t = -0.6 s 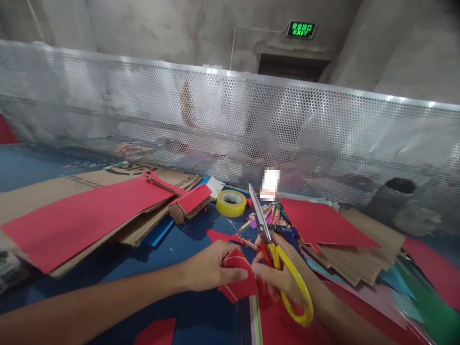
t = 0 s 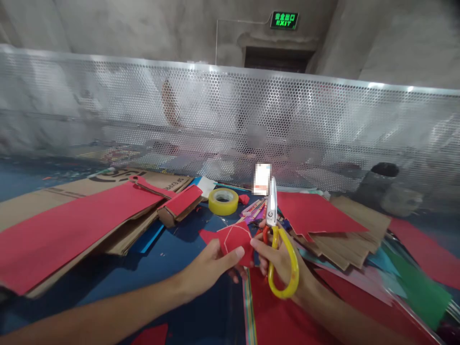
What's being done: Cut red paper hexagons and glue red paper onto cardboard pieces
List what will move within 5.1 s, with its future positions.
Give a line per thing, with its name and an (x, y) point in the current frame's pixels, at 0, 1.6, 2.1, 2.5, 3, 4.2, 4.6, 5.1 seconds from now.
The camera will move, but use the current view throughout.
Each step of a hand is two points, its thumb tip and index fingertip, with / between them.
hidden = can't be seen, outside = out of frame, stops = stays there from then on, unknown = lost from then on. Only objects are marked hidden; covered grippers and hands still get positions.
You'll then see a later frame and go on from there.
scissors with yellow and red handles: (275, 236) (264, 247) (263, 248) (262, 246) (262, 246) (266, 258) (250, 296) (250, 296)
red paper piece with white hexagon outline: (234, 241) (215, 211) (214, 212) (214, 210) (214, 210) (190, 201) (208, 212) (213, 221)
left hand: (246, 249)/(248, 265) (225, 208)/(228, 220) (225, 209)/(227, 221) (224, 209)/(227, 222) (224, 209)/(228, 221) (207, 196)/(207, 213) (220, 208)/(217, 225) (224, 221)/(219, 238)
right hand: (250, 236)/(259, 230) (264, 253)/(250, 257) (258, 253)/(250, 253) (254, 244)/(247, 248) (250, 245)/(245, 245) (255, 277)/(255, 267) (254, 289)/(253, 276) (262, 188)/(262, 176)

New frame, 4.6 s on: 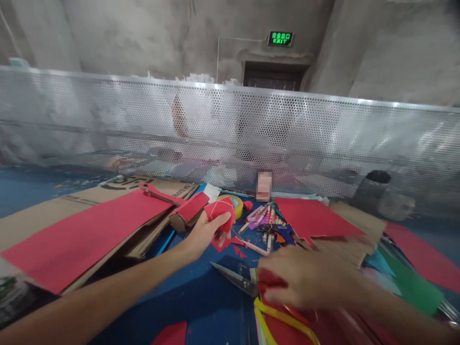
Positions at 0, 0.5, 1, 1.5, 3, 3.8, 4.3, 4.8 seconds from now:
scissors with yellow and red handles: (262, 295) (262, 295) (262, 295) (260, 297) (273, 254) (277, 262) (275, 261) (273, 259)
red paper piece with white hexagon outline: (221, 217) (224, 225) (222, 226) (215, 227) (216, 220) (224, 231) stops
left hand: (231, 213)/(228, 228) (234, 225)/(229, 241) (231, 225)/(225, 239) (226, 225)/(221, 236) (223, 218)/(218, 225) (234, 225)/(232, 228) stops
right hand: (264, 286)/(262, 275) (265, 195)/(265, 182) (256, 220)/(259, 219) (268, 322)/(266, 290) (269, 267)/(265, 257) (276, 273)/(269, 268) (275, 275)/(258, 261) (272, 272)/(256, 252)

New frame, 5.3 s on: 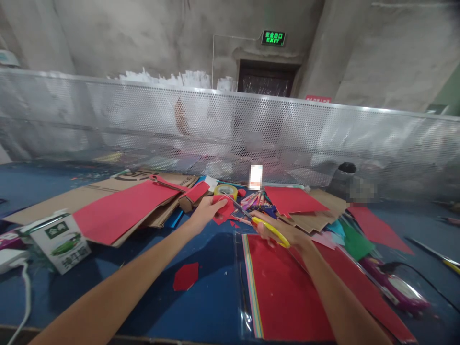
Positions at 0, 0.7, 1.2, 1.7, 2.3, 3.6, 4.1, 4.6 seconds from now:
scissors with yellow and red handles: (255, 220) (255, 220) (254, 220) (255, 221) (255, 221) (255, 212) (257, 210) (263, 220)
red paper piece with white hexagon outline: (223, 208) (223, 208) (223, 207) (224, 208) (223, 207) (236, 223) (227, 207) (221, 201)
left hand: (230, 201)/(230, 206) (228, 201)/(229, 207) (228, 201)/(229, 208) (229, 203)/(229, 209) (228, 203)/(229, 209) (245, 225)/(239, 224) (234, 206)/(229, 214) (226, 199)/(224, 208)
right hand: (254, 225)/(245, 220) (255, 224)/(244, 218) (250, 226)/(243, 220) (250, 226)/(247, 225) (249, 224)/(246, 224) (239, 220)/(247, 208) (244, 213)/(248, 207) (259, 221)/(258, 224)

